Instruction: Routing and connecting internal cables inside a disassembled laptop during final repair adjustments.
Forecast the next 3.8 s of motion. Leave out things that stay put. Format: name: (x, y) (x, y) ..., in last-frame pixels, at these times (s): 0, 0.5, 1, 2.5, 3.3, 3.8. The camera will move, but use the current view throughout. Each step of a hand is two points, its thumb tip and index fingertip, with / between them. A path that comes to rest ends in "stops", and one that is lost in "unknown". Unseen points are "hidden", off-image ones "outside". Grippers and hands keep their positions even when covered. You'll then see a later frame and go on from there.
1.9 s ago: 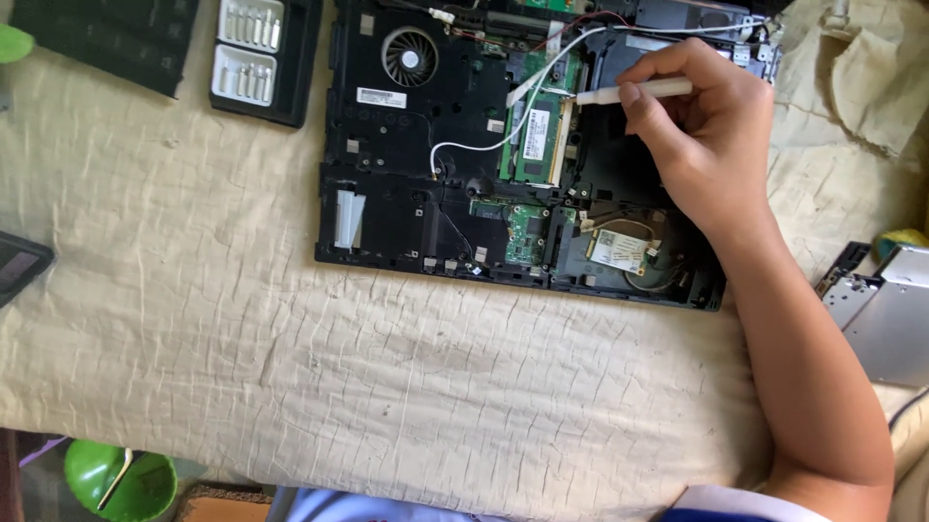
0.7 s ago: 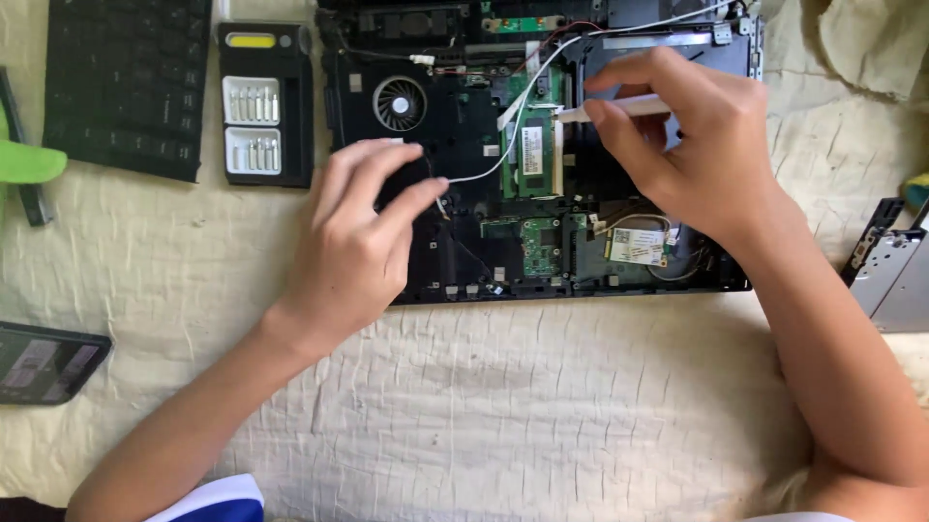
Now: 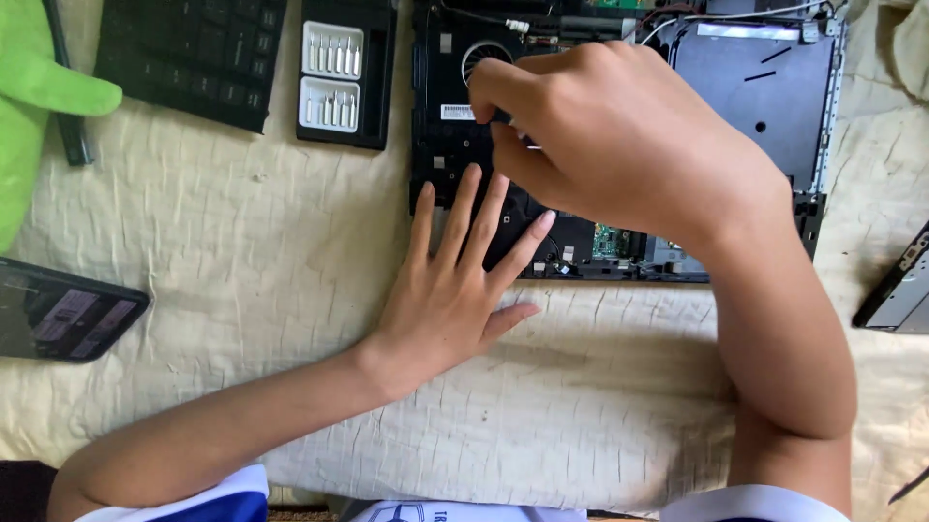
white precision screwdriver: (520, 136) (481, 132) hidden hidden hidden hidden
left hand: (542, 309)/(553, 215) (407, 154)/(407, 117) (427, 161)/(434, 128) (426, 167)/(433, 135) (426, 169)/(423, 126) (422, 171)/(422, 134)
right hand: (510, 120)/(513, 121) (497, 112)/(474, 103) (446, 119)/(466, 120) (457, 120)/(447, 120) (464, 125)/(444, 117) (452, 128)/(445, 118)

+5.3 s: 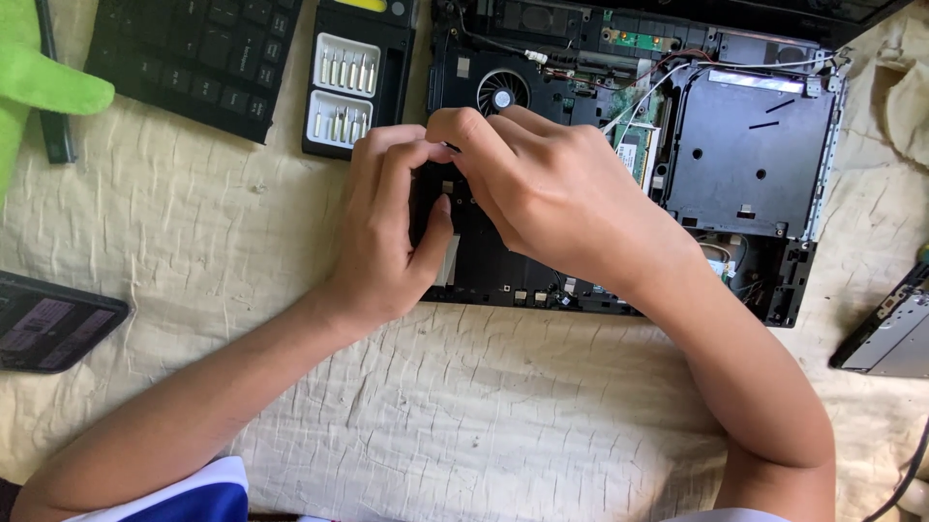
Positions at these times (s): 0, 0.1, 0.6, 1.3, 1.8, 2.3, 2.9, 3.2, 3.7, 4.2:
right hand: (471, 148)/(456, 142) (460, 153)/(448, 133) (445, 152)/(496, 167) (464, 139)/(505, 164) (475, 154)/(463, 131) (480, 162)/(456, 149) (479, 144)/(484, 161) (468, 151)/(473, 139) (476, 169)/(456, 153) (458, 158)/(482, 148)

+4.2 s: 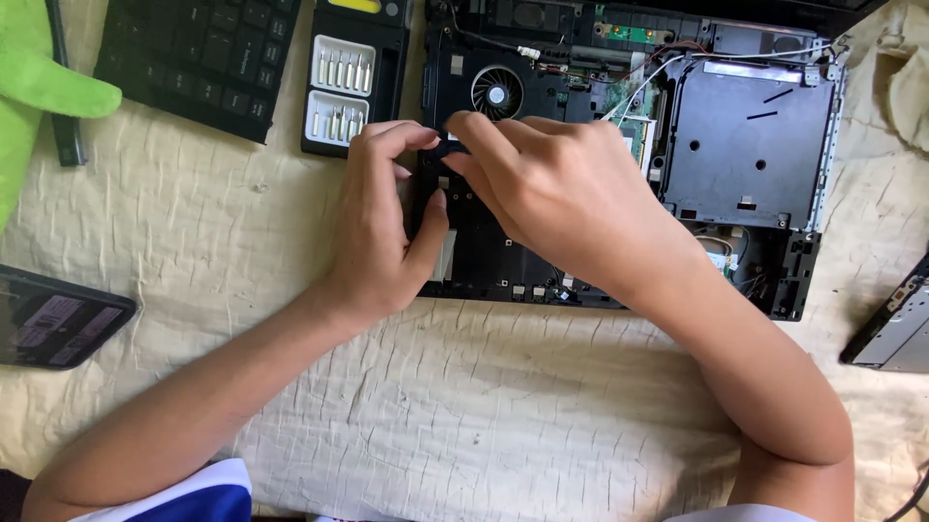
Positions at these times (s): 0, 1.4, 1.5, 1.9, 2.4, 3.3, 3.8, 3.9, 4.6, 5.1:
left hand: (436, 193)/(431, 142) (435, 193)/(435, 145) (433, 193)/(437, 145) (438, 191)/(435, 146) (435, 191)/(438, 143) (458, 191)/(440, 146) (438, 181)/(432, 149) (427, 175)/(430, 143) (455, 180)/(440, 146) (459, 183)/(440, 143)
right hand: (453, 153)/(476, 143) (456, 190)/(446, 183) (455, 189)/(443, 178) (473, 181)/(440, 179) (469, 196)/(448, 168) (475, 192)/(435, 173) (465, 199)/(435, 174) (449, 202)/(440, 188) (458, 176)/(458, 182) (433, 195)/(467, 181)

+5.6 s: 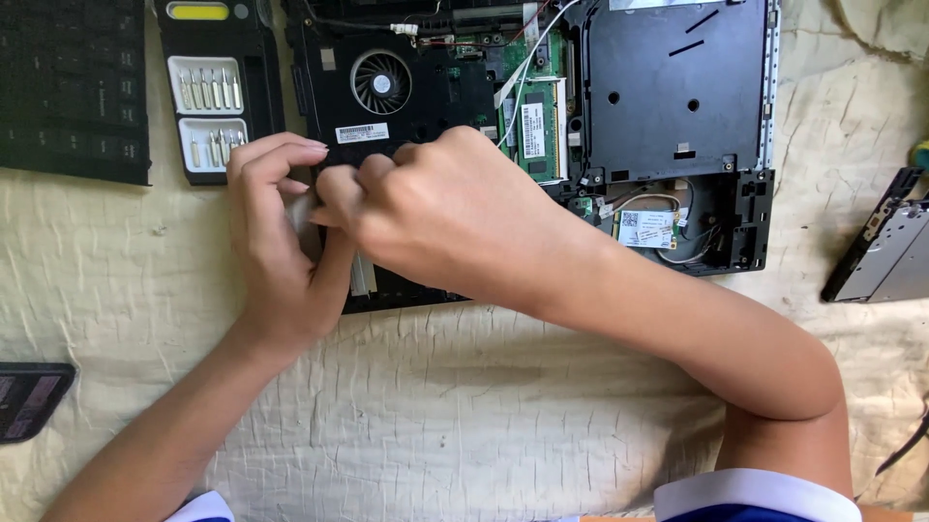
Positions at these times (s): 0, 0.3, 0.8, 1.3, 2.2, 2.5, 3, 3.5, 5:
right hand: (320, 210)/(370, 195) (325, 213)/(355, 180) (377, 182)/(345, 186) (337, 212)/(385, 194) (340, 210)/(386, 196) (340, 208)/(381, 191) (361, 198)/(355, 188) (438, 172)/(491, 188) (388, 178)/(465, 185)

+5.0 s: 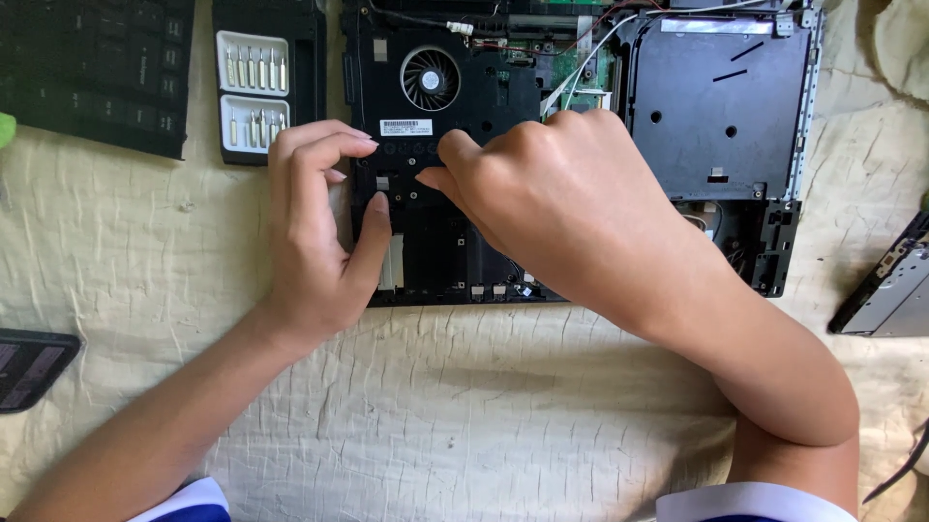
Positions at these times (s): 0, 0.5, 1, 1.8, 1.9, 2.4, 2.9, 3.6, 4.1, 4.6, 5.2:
right hand: (430, 174)/(508, 188) (485, 170)/(441, 179) (428, 207)/(454, 165) (506, 162)/(458, 161) (490, 176)/(437, 173) (457, 190)/(477, 179) (451, 182)/(470, 171) (487, 203)/(464, 185) (505, 182)/(469, 174) (452, 189)/(499, 189) (452, 190)/(498, 191)

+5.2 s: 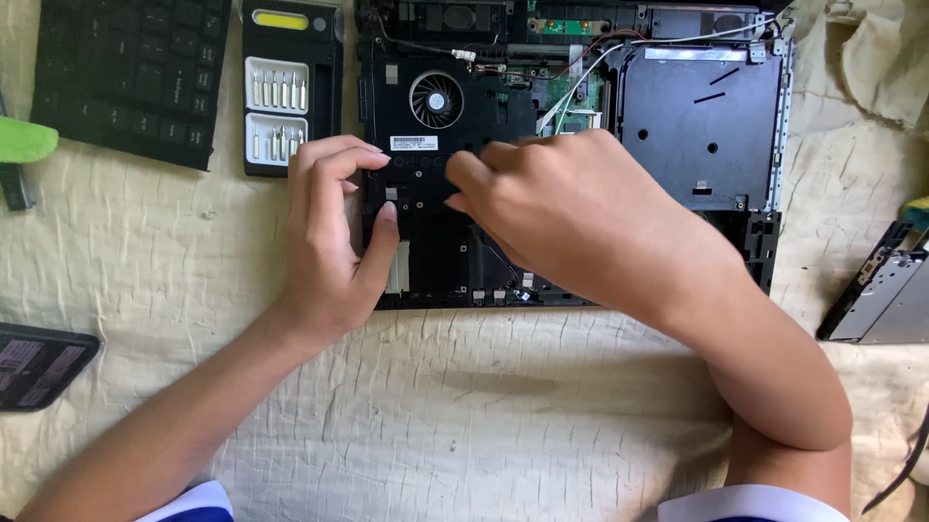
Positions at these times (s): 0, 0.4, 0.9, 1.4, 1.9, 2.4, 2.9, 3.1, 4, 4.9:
white precision screwdriver: hidden hidden (399, 142) (398, 149) (410, 152) (420, 140) (430, 126) (435, 120) hidden (415, 159)
left hand: (383, 203)/(380, 168) (388, 201)/(385, 166) (386, 204)/(384, 164) (381, 201)/(387, 165) (391, 201)/(398, 158) (395, 162)/(391, 179) (426, 175)/(445, 181) (456, 201)/(437, 184) (457, 191)/(430, 193) (418, 168)/(422, 167)
right hand: (457, 199)/(500, 199) (482, 204)/(436, 183) (406, 142)/(422, 139) (406, 145)/(425, 145) (405, 153)/(418, 146) (401, 154)/(426, 137) (463, 127)/(470, 165) (375, 154)/(468, 168) (397, 134)/(469, 196) (391, 138)/(462, 179)

